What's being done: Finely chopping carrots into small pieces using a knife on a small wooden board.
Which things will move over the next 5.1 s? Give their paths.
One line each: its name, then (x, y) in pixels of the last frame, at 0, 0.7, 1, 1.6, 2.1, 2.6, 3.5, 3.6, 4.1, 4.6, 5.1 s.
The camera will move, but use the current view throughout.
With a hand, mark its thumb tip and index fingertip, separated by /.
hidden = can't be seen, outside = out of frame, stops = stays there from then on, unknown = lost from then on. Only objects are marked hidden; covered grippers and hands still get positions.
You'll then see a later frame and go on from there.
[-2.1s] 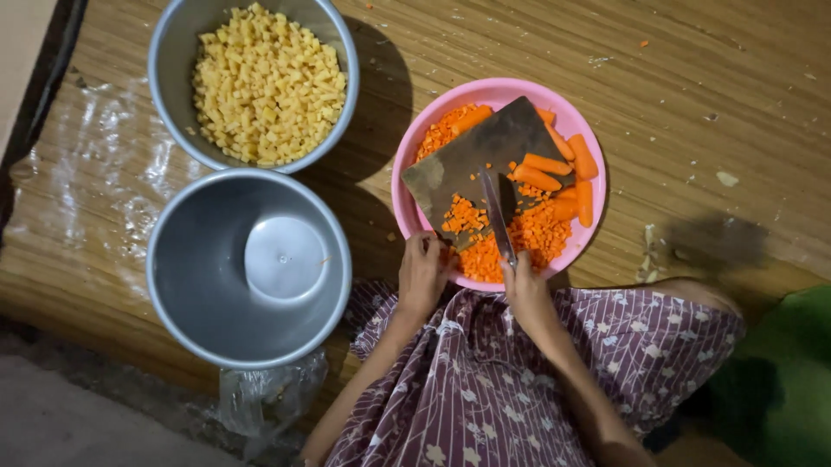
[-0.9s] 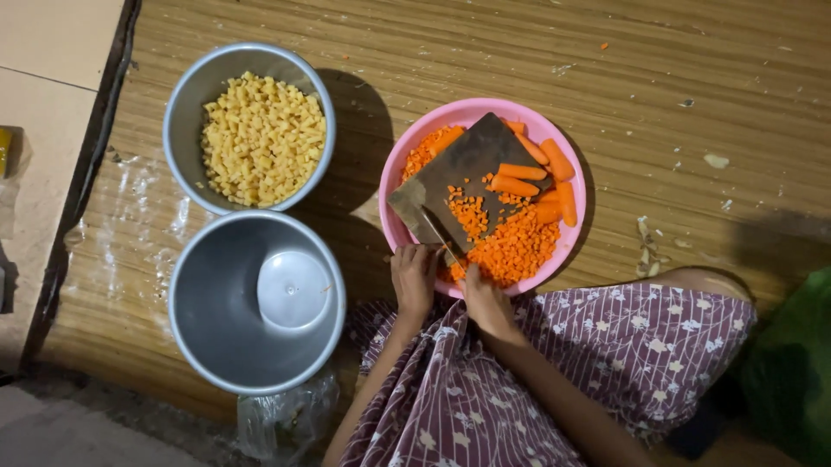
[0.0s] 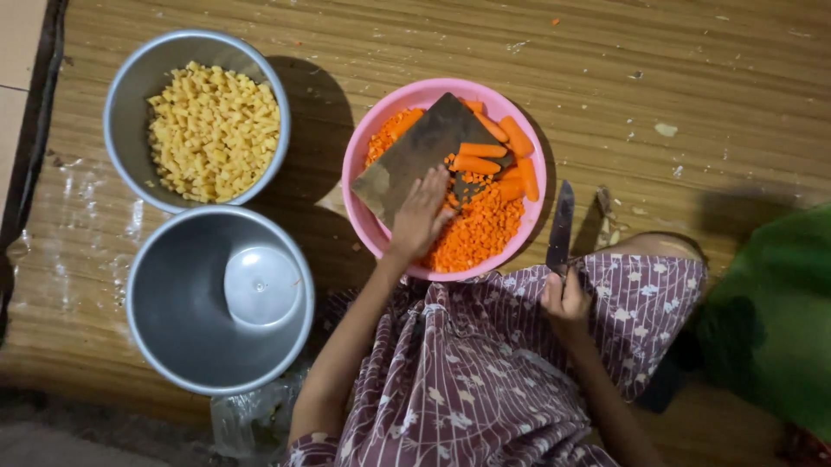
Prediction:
kitchen knife with dark handle: (560, 233) (548, 231) (546, 231) (540, 233) (536, 230) (531, 231) (530, 227) (525, 227) (524, 230) (522, 230) (437, 238)
peeled carrot piece: (476, 165) (476, 165) (476, 165) (476, 165) (476, 165) (476, 165) (476, 165) (476, 165) (489, 172) (442, 177) (383, 213)
left hand: (456, 210)/(446, 170) (506, 247)/(497, 222) (500, 241)/(497, 228) (413, 147)/(405, 138) (394, 141)/(391, 132) (463, 176)/(446, 148) (465, 219)/(448, 183) (473, 226)/(458, 191) (492, 189)/(477, 175) (459, 190)/(446, 177) (400, 220)/(381, 208)
right hand: (544, 277)/(549, 265) (539, 272)/(547, 263) (536, 273)/(545, 264) (541, 276)/(541, 270) (529, 269)/(536, 264) (525, 271)/(535, 263) (521, 268)/(533, 260) (520, 270)/(532, 262) (520, 271)/(528, 263) (515, 269)/(527, 262) (446, 273)/(453, 267)

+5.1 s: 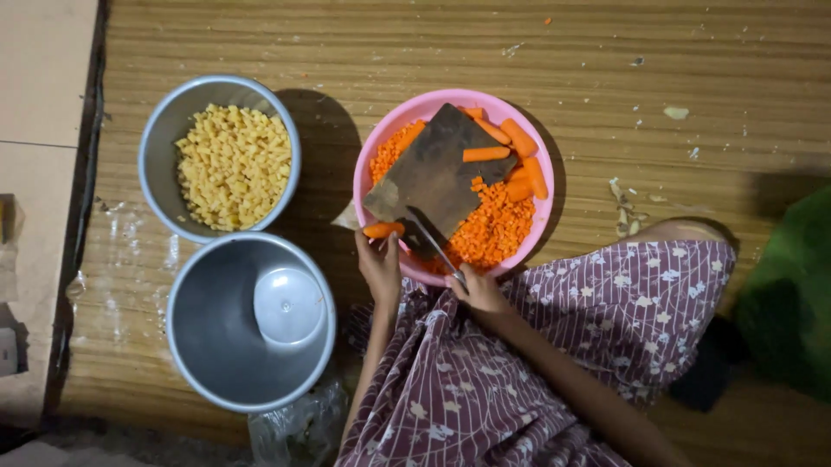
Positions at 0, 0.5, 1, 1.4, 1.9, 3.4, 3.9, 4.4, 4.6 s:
kitchen knife with dark handle: (439, 249) (493, 219) (457, 242) (419, 222) (416, 219) (402, 212) stops
peeled carrot piece: (383, 230) (392, 249) (409, 224) (409, 220) (410, 226) (405, 222) stops
left hand: (396, 235)/(377, 226) (395, 249)/(386, 237) (407, 231)/(406, 213) (399, 222)/(405, 222) (395, 213)/(394, 223) (389, 207)/(394, 224) stops
right hand: (451, 282)/(458, 276) (488, 256)/(492, 268) (458, 272)/(465, 258) (438, 257)/(443, 250) (437, 251)/(442, 241) (433, 244)/(430, 239) (430, 240)/(425, 240) (424, 232)/(421, 235) (426, 233)/(421, 233)

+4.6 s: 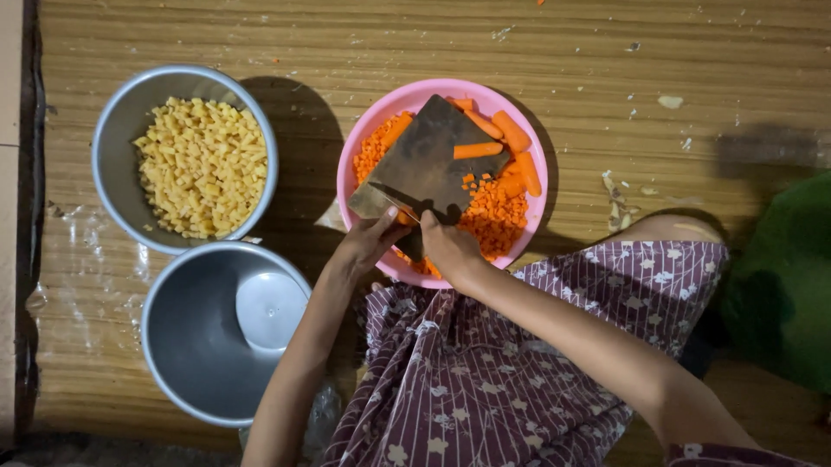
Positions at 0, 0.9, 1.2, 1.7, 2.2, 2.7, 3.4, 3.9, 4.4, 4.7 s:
kitchen knife with dark handle: (406, 211) (411, 209) (409, 211) (404, 211) (398, 212) (390, 210) (386, 212) (398, 213) (401, 214) (418, 216)
left hand: (391, 207)/(398, 218) (394, 210)/(394, 223) (397, 211)/(398, 222) (397, 211)/(401, 223) (397, 214)/(402, 223) (402, 213)/(405, 219) (402, 211)/(404, 220) (402, 205)/(402, 223) (388, 212)/(389, 217) (380, 232)/(378, 231)
right hand: (436, 235)/(431, 234) (450, 251)/(441, 235) (452, 249)/(440, 233) (440, 247)/(429, 229) (435, 246)/(425, 233) (427, 244)/(420, 229) (416, 243)/(414, 240) (426, 244)/(424, 244) (436, 252)/(433, 241) (450, 247)/(447, 231)

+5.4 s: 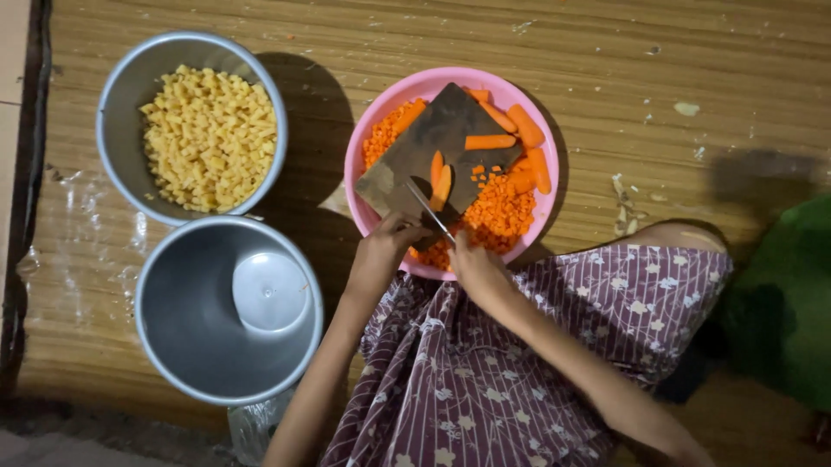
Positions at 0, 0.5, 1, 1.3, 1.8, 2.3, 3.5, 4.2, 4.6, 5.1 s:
kitchen knife with dark handle: (435, 218) (437, 231) (442, 243) (440, 243) (439, 239) (424, 224) (418, 214) (440, 206) (434, 216) (419, 214)
peeled carrot piece: (410, 220) (419, 222) (424, 232) (425, 231) (421, 223) (415, 220) (413, 221) (416, 231) (415, 225) (414, 223)
left hand: (414, 242)/(428, 234) (426, 236)/(425, 220) (431, 241)/(414, 226) (432, 241)/(416, 227) (432, 240)/(415, 221) (424, 232)/(413, 220) (421, 236)/(414, 219) (406, 231)/(404, 215) (426, 241)/(398, 216) (426, 242)/(403, 220)
right hand: (450, 256)/(459, 240) (453, 269)/(462, 252) (467, 286)/(465, 262) (469, 287)/(465, 261) (466, 283)/(462, 268) (444, 265)/(447, 250) (436, 250)/(440, 255) (455, 237)/(460, 221) (444, 247)/(453, 239) (433, 238)/(444, 237)

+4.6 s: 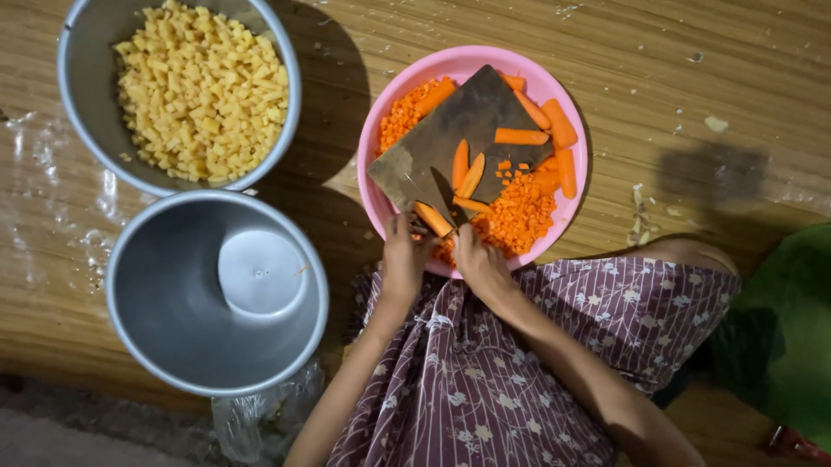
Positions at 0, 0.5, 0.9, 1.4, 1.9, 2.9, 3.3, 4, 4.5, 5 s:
kitchen knife with dark handle: (444, 208) (431, 205) (421, 200) (425, 207) (419, 202) (413, 214) (407, 217) (411, 199) (471, 202) (511, 236)
peeled carrot piece: (432, 219) (428, 216) (425, 220) (426, 216) (425, 221) (422, 224) (423, 224) (415, 218) (433, 217) (437, 229)
left hand: (442, 238)/(414, 208) (439, 237)/(415, 211) (437, 240)/(413, 210) (435, 237)/(417, 210) (433, 241)/(418, 212) (438, 243)/(420, 215) (431, 241)/(414, 212) (422, 237)/(408, 211) (424, 231)/(419, 199) (425, 228)/(434, 214)
right hand: (452, 242)/(461, 235) (445, 233)/(455, 232) (438, 232)/(447, 224) (443, 242)/(454, 233) (442, 238)/(445, 228) (437, 266)/(436, 252) (435, 262)/(431, 245) (437, 247)/(442, 221) (478, 239)/(488, 226) (522, 276)/(528, 265)

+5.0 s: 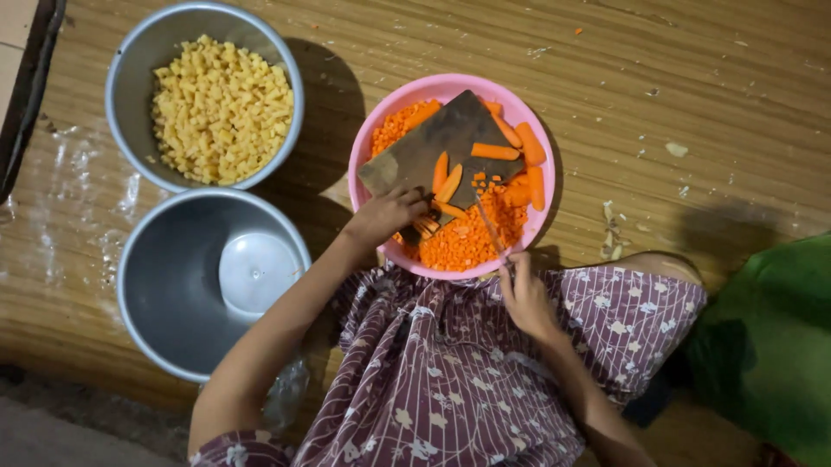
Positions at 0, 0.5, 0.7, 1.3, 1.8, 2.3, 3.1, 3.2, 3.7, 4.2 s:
kitchen knife with dark handle: (492, 233) (444, 210) (440, 208) (434, 187) (427, 190) (424, 192) (432, 186) (433, 189) (423, 203) (416, 199)
left hand: (414, 223)/(423, 210) (421, 228)/(424, 213) (421, 224)/(420, 218) (424, 226)/(421, 219) (420, 226)/(419, 221) (418, 229)/(415, 220) (421, 225)/(415, 218) (423, 222)/(415, 216) (423, 229)/(414, 215) (413, 227)/(417, 226)
right hand: (502, 271)/(508, 261) (460, 250)/(462, 239) (456, 247)/(457, 237) (446, 230)/(449, 215) (439, 235)/(443, 212) (437, 236)/(440, 216) (443, 229)/(448, 210) (444, 235)/(449, 213) (434, 258)/(443, 228) (436, 245)/(437, 225)

